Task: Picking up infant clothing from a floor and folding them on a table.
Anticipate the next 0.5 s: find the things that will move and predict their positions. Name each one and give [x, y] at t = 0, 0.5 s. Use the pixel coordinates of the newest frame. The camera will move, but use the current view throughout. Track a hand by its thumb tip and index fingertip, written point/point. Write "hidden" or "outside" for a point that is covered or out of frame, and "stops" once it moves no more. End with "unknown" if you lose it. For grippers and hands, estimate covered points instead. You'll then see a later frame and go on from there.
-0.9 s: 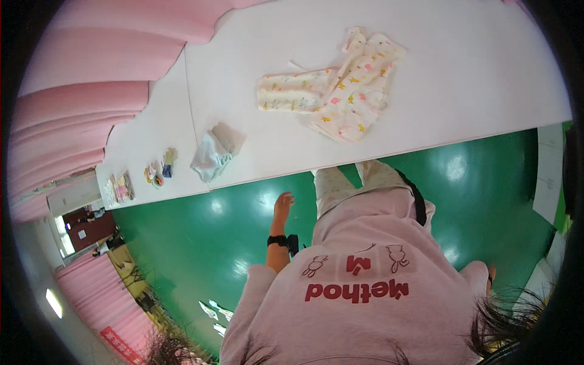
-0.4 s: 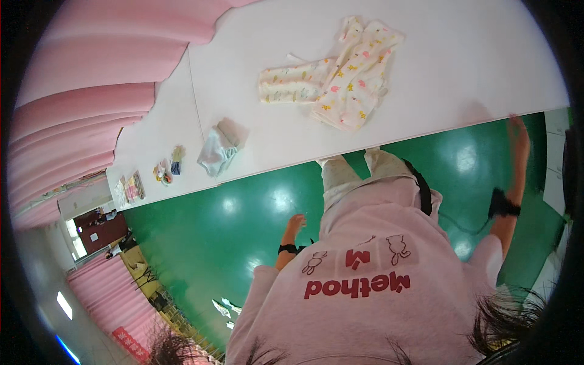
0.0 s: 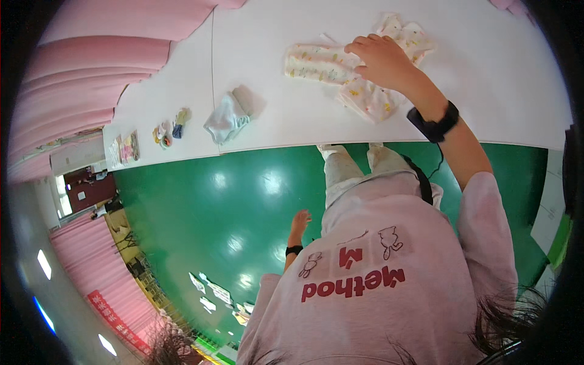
right hand: [362, 68]/[354, 54] [372, 57]/[370, 56]

